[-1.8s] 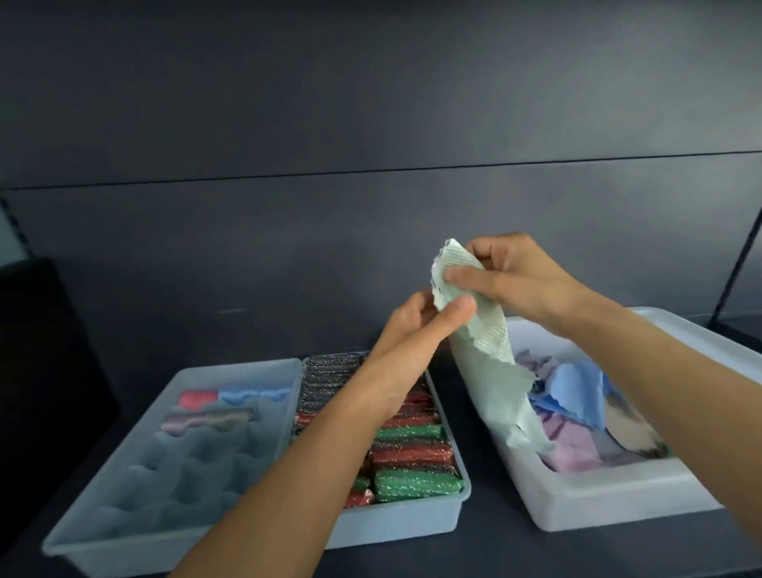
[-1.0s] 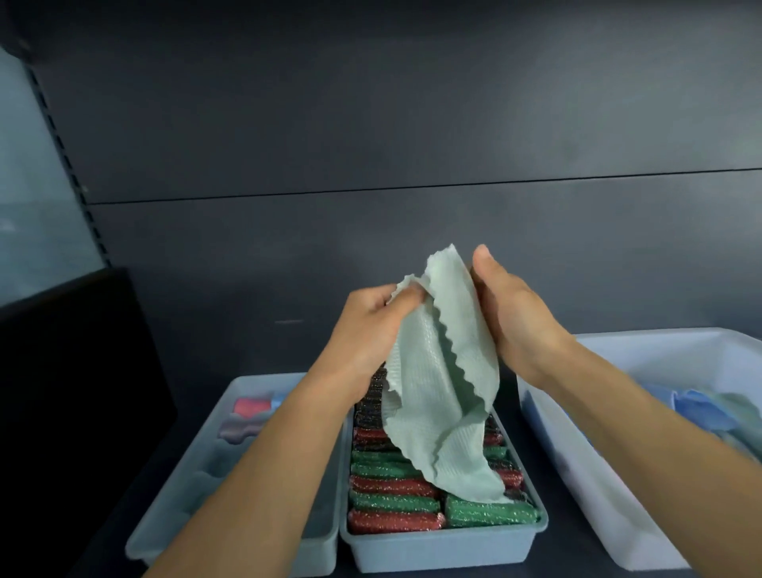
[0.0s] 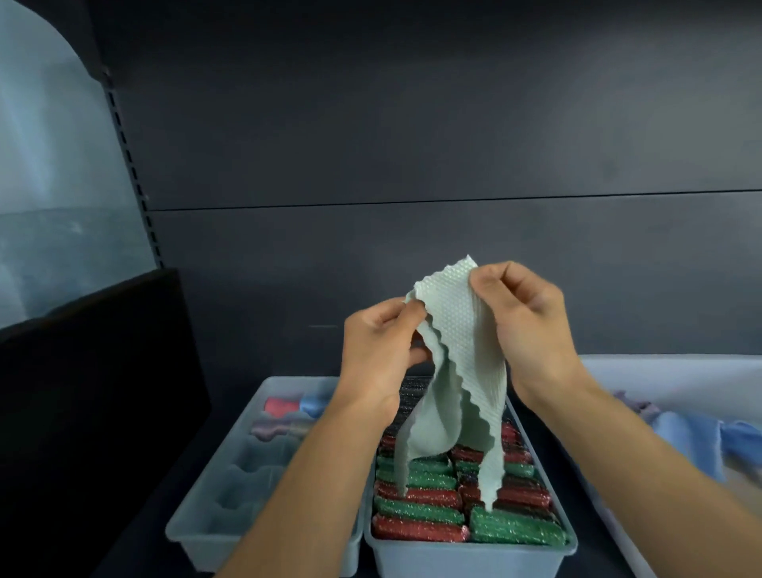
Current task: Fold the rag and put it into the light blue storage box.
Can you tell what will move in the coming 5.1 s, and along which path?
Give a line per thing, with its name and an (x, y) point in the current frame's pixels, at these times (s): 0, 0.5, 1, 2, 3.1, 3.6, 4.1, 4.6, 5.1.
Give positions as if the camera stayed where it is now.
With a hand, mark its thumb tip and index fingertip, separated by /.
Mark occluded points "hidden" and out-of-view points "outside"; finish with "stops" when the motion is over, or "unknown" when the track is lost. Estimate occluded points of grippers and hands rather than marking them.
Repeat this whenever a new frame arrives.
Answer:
pale green rag: (458, 369) (458, 376) (446, 382) (403, 350) (453, 365) (430, 327) (439, 351) (443, 375) (418, 360)
left hand: (423, 309)/(436, 317) (428, 296)/(451, 306) (438, 296)/(438, 294) (389, 247)/(393, 249) (431, 354)/(436, 352) (334, 367)/(360, 358) (331, 345)/(350, 359) (348, 368)/(318, 333) (325, 355)/(330, 333)
right hand: (472, 269)/(467, 291) (475, 282)/(466, 301) (432, 290)/(441, 250) (422, 291)/(444, 298) (405, 250)/(430, 261) (480, 210)/(493, 238) (517, 258)/(521, 289) (523, 302)/(538, 283) (512, 338)/(499, 319)

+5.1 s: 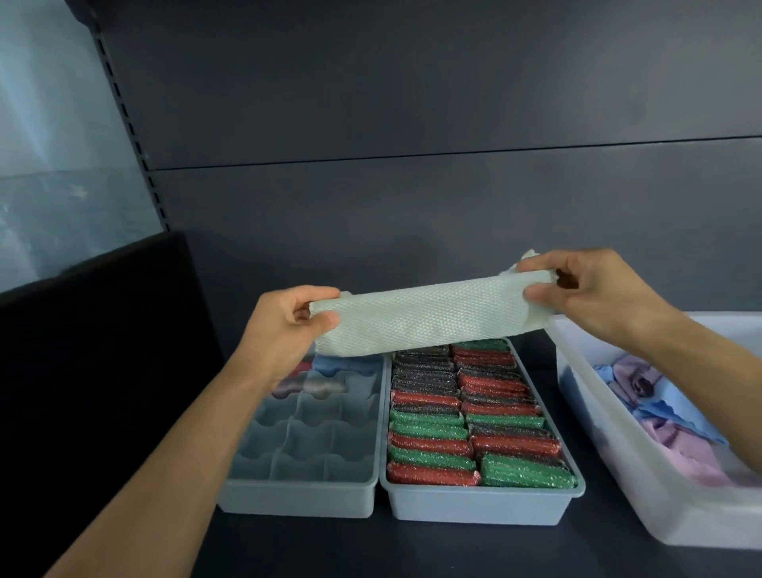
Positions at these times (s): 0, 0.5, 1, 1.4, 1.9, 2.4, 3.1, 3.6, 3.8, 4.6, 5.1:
pale green rag: (431, 315) (432, 288) (429, 298) (430, 315) (441, 339) (445, 351) (437, 336) (452, 331) (462, 328) (476, 307) (449, 331)
left hand: (337, 311)/(342, 288) (322, 282)/(330, 289) (334, 334)/(342, 306) (335, 316)/(343, 321) (410, 293)/(408, 301) (405, 293)/(408, 287) (425, 222)/(436, 230) (424, 202)/(448, 210) (497, 259)/(470, 236) (420, 370)/(428, 373) (373, 313)/(367, 334)
right hand: (527, 292)/(514, 273) (530, 262)/(527, 263) (532, 308)/(515, 276) (517, 290)/(524, 291) (441, 279)/(466, 285) (460, 280)/(468, 270) (462, 238)/(463, 230) (449, 212)/(460, 207) (446, 197)/(465, 183) (524, 192)/(535, 171) (532, 261)/(543, 243)

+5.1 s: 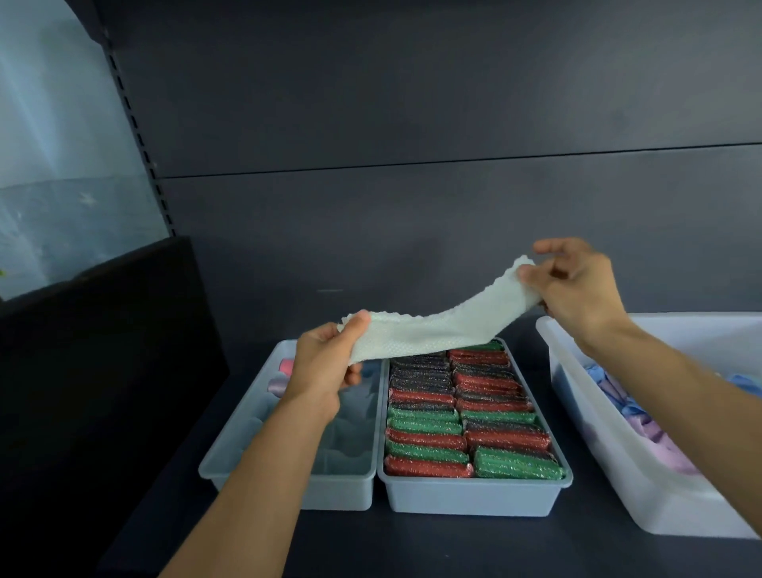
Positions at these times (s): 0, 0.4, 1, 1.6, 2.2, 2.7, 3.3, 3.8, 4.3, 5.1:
pale green rag: (443, 330) (441, 315) (439, 317) (463, 298) (441, 310) (398, 346) (308, 310) (327, 338) (351, 374) (363, 385)
left hand: (370, 313)/(365, 334) (427, 276)/(439, 295) (430, 303)/(429, 281) (437, 363)/(463, 331) (444, 312)/(433, 300) (372, 325)/(386, 320) (304, 306)/(309, 303) (323, 347)/(331, 332) (350, 386)/(355, 372) (352, 369)/(354, 350)
right hand: (520, 264)/(531, 247) (420, 273)/(428, 244) (436, 280)/(429, 252) (459, 265)/(444, 263) (431, 271)/(434, 267) (405, 320)/(395, 316) (317, 310)/(313, 304) (338, 343)/(336, 331) (351, 378)/(355, 365) (366, 365)/(363, 348)

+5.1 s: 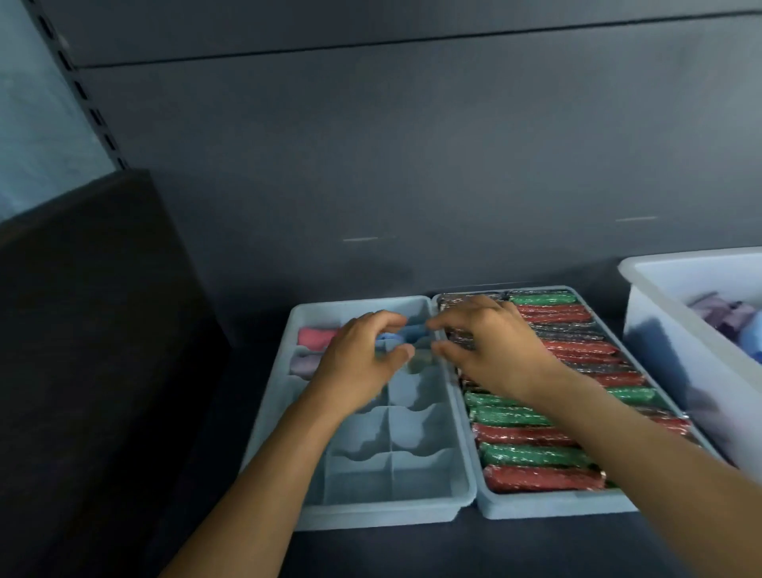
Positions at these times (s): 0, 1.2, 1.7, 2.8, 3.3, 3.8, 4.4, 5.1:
light blue rag: (752, 336) (743, 322) (705, 284) (600, 350) (611, 309) (621, 285) (622, 293) (579, 286)
left hand: (410, 345)/(407, 318) outside outside (694, 184)/(710, 201) (738, 148)/outside (718, 207)/(665, 194) outside/(747, 150) (501, 241)/(457, 214)
right hand: (433, 339)/(421, 316) outside outside (725, 228)/(744, 257) outside outside outside outside

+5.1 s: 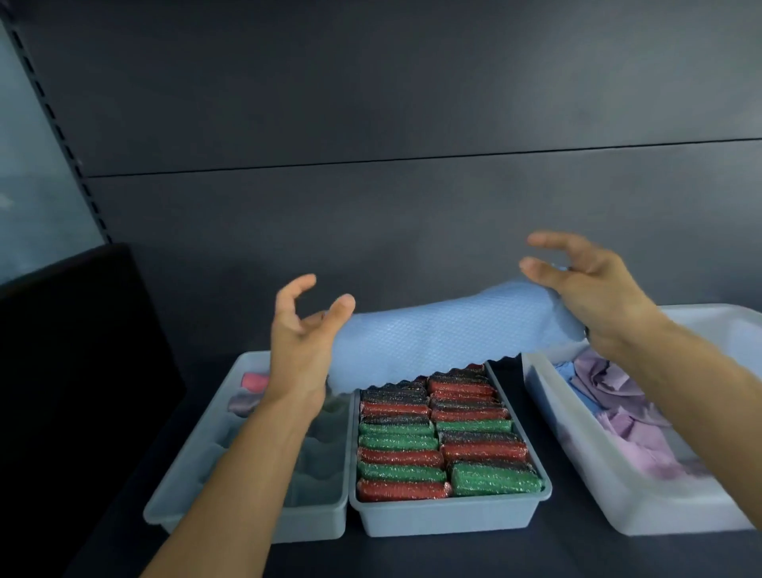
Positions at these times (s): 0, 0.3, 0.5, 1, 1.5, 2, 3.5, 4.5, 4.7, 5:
light blue rag: (450, 336) (435, 321) (425, 321) (415, 330) (418, 308) (414, 329) (269, 358) (228, 435) (226, 436) (237, 432)
left hand: (351, 299)/(327, 281) (347, 329)/(347, 295) (331, 316)/(343, 302) (331, 302)/(332, 314) (384, 242)/(409, 270) (412, 331)/(411, 331) (248, 352)/(262, 345) (208, 424)/(219, 388) (210, 423)/(219, 390) (224, 407)/(225, 386)
right hand: (521, 259)/(523, 242) (517, 308)/(504, 280) (514, 295)/(510, 302) (486, 291)/(494, 303) (407, 279)/(417, 276) (399, 298)/(399, 289) (295, 347)/(266, 345) (234, 431)/(234, 424) (237, 432)/(239, 429) (255, 409)/(248, 401)

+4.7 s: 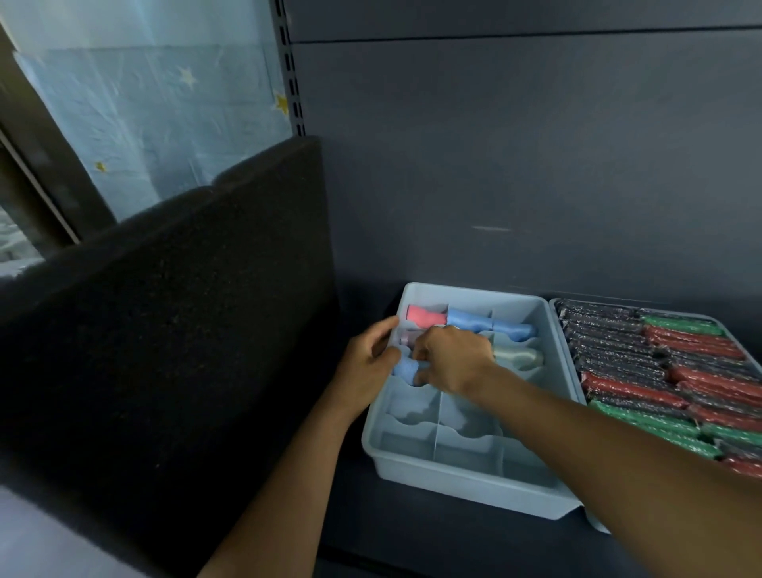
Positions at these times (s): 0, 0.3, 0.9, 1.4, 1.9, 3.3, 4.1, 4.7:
light blue rag: (407, 371) (427, 371) stops
pink rag: outside outside outside outside outside outside (745, 342) (738, 358)
left hand: (391, 353)/(396, 319) (412, 341)/(407, 318) outside outside outside outside outside (752, 282)/outside
right hand: (418, 369)/(417, 365) (459, 353)/(446, 342) outside outside outside outside outside outside

